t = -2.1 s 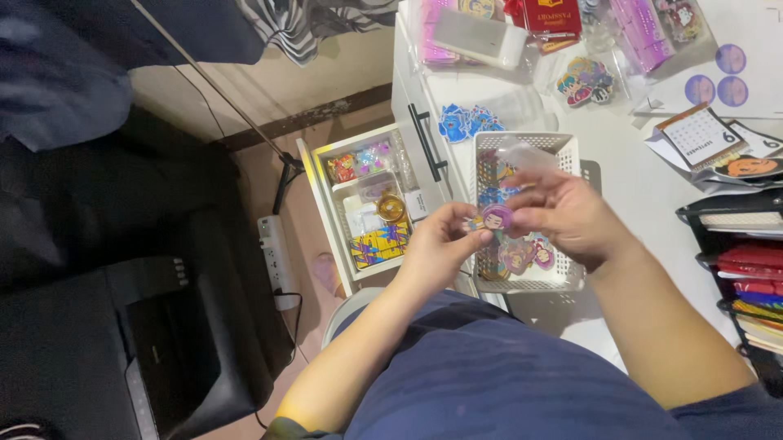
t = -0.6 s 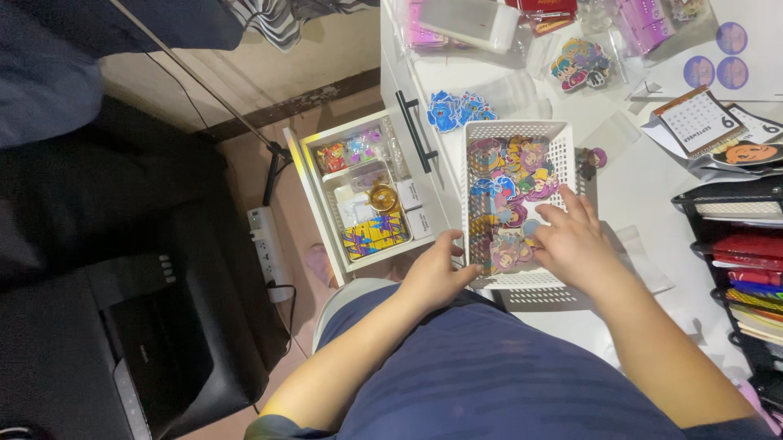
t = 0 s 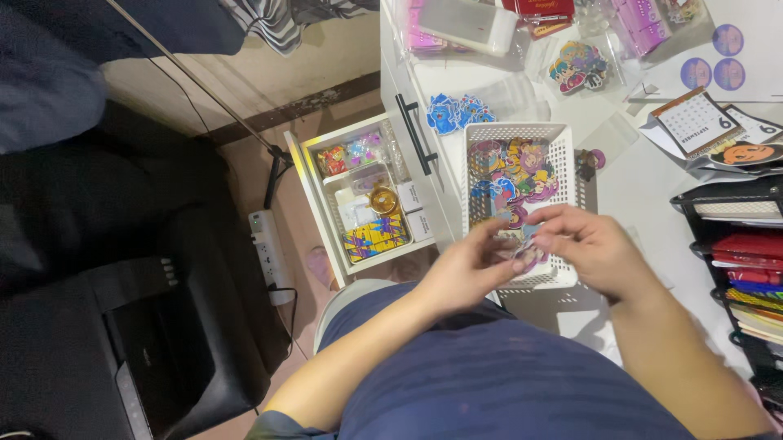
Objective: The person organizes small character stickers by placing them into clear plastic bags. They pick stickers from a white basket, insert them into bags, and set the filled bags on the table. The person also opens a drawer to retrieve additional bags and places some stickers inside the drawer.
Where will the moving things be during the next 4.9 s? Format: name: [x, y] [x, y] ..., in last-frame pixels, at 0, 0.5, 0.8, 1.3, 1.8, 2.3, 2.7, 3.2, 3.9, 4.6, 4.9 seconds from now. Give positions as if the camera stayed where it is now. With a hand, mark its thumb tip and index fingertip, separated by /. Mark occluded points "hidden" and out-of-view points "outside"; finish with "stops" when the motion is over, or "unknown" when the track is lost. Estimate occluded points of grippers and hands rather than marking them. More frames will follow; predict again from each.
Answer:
clear bag containing purple-haired character stickers: [606, 145] [606, 145] [606, 145] [606, 145] [606, 145] [606, 145] [606, 145] [610, 142] [669, 161] [512, 173] [435, 162]
small bunch of purple-haired character stickers: [524, 252] [494, 250] [491, 244] [489, 238] [492, 247] [486, 253] [480, 250] [461, 241] [455, 240] [459, 252] [438, 238]
left hand: [522, 266]/[511, 222] [500, 256]/[502, 242] [489, 251]/[497, 235] [486, 244]/[492, 230] [487, 250]/[488, 226] [478, 249]/[482, 232] [484, 237]/[486, 217] [456, 237]/[457, 195] [446, 235]/[443, 179] [458, 227]/[456, 207] [419, 204]/[419, 201]
right hand: [540, 238]/[532, 240] [538, 262]/[545, 243] [540, 260]/[544, 251] [531, 244]/[522, 246] [497, 248]/[501, 235] [486, 256]/[488, 234] [561, 214]/[536, 216] [585, 164]/[645, 139] [637, 168]/[663, 150] [502, 198]/[497, 177] [479, 214]/[469, 201]

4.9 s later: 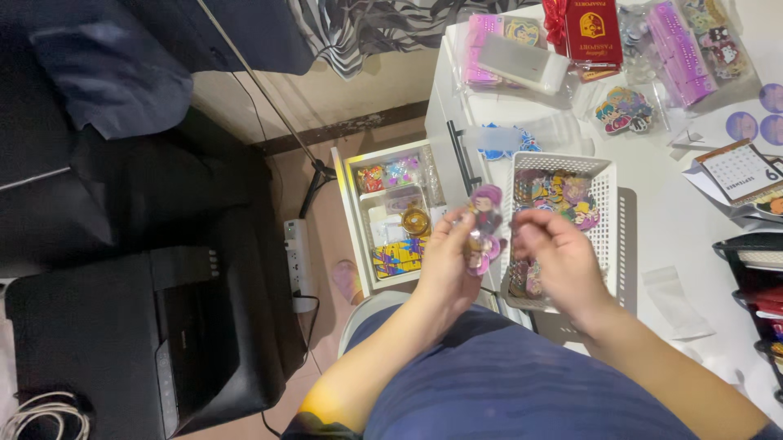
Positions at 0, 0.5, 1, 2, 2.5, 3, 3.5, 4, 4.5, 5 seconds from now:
clear bag containing purple-haired character stickers: [489, 178] [472, 173] [501, 180] [462, 202] [565, 202] [564, 198] [590, 192] [574, 216] [572, 230] [565, 223]
small bunch of purple-haired character stickers: [482, 251] [481, 246] [481, 245] [487, 243] [497, 222] [495, 212] [507, 227] [497, 240] [501, 246] [510, 256]
left hand: [470, 214]/[469, 213] [454, 205]/[457, 208] [467, 209]/[466, 211] [466, 215]/[472, 218] [473, 216]/[469, 217] [469, 214]/[470, 183] [497, 235]/[486, 207] [491, 242]/[482, 215] [495, 249]/[483, 224] [508, 266]/[500, 231]
right hand: [527, 229]/[518, 217] [472, 265]/[483, 228] [496, 248]/[499, 237] [499, 252]/[506, 239] [573, 240]/[576, 221] [573, 231]/[581, 210] [608, 191]/[623, 167] [566, 221]/[584, 202] [562, 231]/[579, 206] [563, 222]/[578, 206]

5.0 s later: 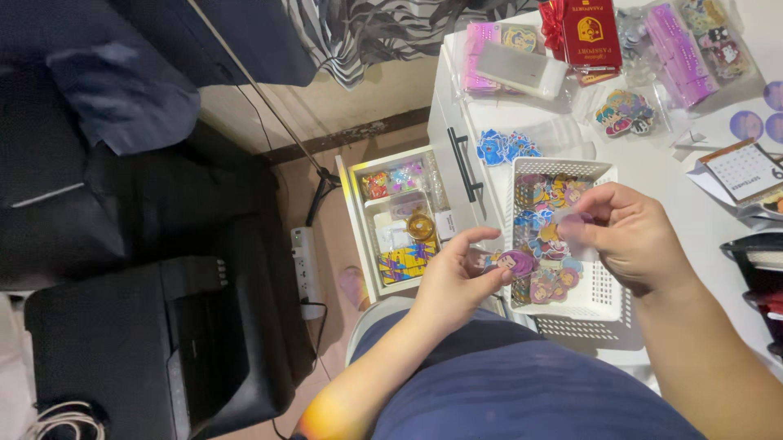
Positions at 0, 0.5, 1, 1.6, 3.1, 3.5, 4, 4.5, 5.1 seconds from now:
clear bag containing purple-haired character stickers: [564, 229] [568, 237] [566, 252] [547, 252] [541, 263] [536, 269] [654, 198] [673, 206] [673, 206]
small bunch of purple-haired character stickers: [510, 263] [509, 264] [511, 261] [509, 262] [517, 261] [512, 265] [633, 202] [657, 214] [657, 214]
small bunch of pink-haired character stickers: hidden hidden hidden hidden hidden hidden hidden [550, 279] [533, 276]
left hand: [508, 273]/[500, 238] [514, 276]/[506, 239] [515, 271]/[507, 238] [510, 270]/[510, 239] [502, 280]/[515, 220] [510, 276]/[507, 234] [514, 247]/[500, 220] [524, 297]/[503, 264] [508, 276]/[495, 252]
right hand: [563, 227]/[577, 211] [552, 246]/[565, 231] [568, 249]/[572, 236] [568, 249]/[564, 234] [542, 259]/[532, 235] [533, 254]/[538, 247] [669, 200]/[706, 172] [564, 269]/[552, 255] [546, 283]/[549, 275]

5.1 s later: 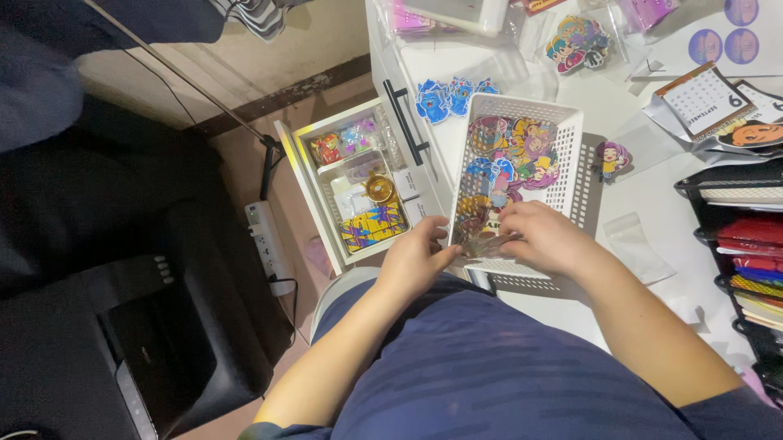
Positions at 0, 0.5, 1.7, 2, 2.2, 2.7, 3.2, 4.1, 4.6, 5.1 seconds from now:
small bunch of pink-haired character stickers: [487, 242] [513, 229] [480, 211] [471, 207] [447, 216] [434, 221] [449, 223] [440, 218] stops
left hand: [457, 251]/[444, 224] [451, 245]/[439, 216] [470, 212]/[470, 190] [472, 204]/[478, 189] [445, 213]/[452, 191] [432, 233]/[436, 198] [457, 229]/[447, 208] [450, 225]/[439, 197] [429, 210]/[435, 198] [436, 219]/[421, 191]
right hand: [501, 248]/[504, 238] [515, 234]/[511, 228] [475, 234]/[488, 213] [499, 216]/[498, 180] [508, 229]/[502, 210] [509, 248]/[512, 236] [514, 220]/[513, 219] [470, 191]/[471, 179] [453, 233]/[451, 203] [460, 220]/[461, 192]

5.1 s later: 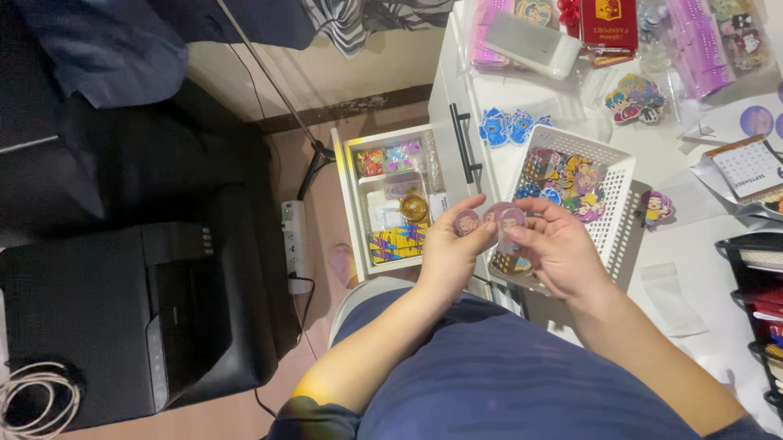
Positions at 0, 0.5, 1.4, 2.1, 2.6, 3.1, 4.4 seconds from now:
small bunch of pink-haired character stickers: [493, 224] [506, 220] [502, 210] [439, 182] [443, 159] [485, 106] [444, 120]
pack of clear plastic bags: [531, 45] [531, 45] [531, 45] [531, 45] [524, 52] [542, 18] [497, 71]
left hand: [489, 226]/[477, 200] [487, 231]/[483, 200] [500, 216]/[513, 196] [444, 180]/[443, 175] [447, 158]/[447, 157] [499, 99]/[502, 95] [438, 123]/[443, 117]
right hand: [511, 230]/[515, 206] [545, 213]/[550, 203] [512, 211]/[514, 186] [587, 55]/[584, 54] [553, 59]/[571, 43] [581, 46]/[588, 40] [538, 48]/[525, 41]

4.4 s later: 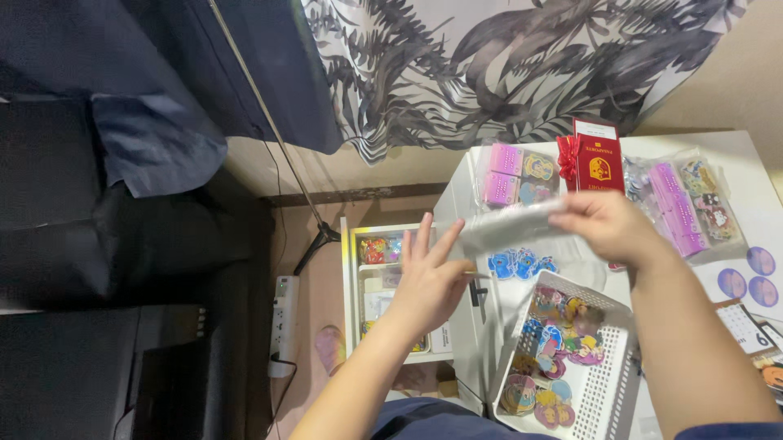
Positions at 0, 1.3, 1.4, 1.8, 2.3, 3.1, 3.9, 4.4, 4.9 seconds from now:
small bunch of pink-haired character stickers: [470, 274] [434, 318] [442, 312] [489, 292] [504, 317] [585, 327] [583, 331] [535, 336] [541, 361]
pack of clear plastic bags: [514, 225] [535, 187] stops
single clear plastic bag: hidden [537, 219] [538, 221] [578, 253] [520, 288] [511, 313] [482, 328] [490, 426] [489, 411]
left hand: [464, 275]/[469, 272] [431, 323]/[440, 316] [443, 317]/[455, 312] [494, 292]/[507, 288] [512, 321]/[515, 309] [497, 350]/[464, 278] [498, 357]/[485, 354] [523, 403]/[496, 395] [509, 384]/[503, 378]
right hand: [553, 221]/[541, 211] [542, 218]/[537, 216] [541, 219]/[543, 216] [597, 239]/[606, 235] [525, 333]/[526, 297] [597, 333]/[596, 316] [594, 332]/[588, 317] [539, 322]/[538, 317] [544, 356]/[541, 337]

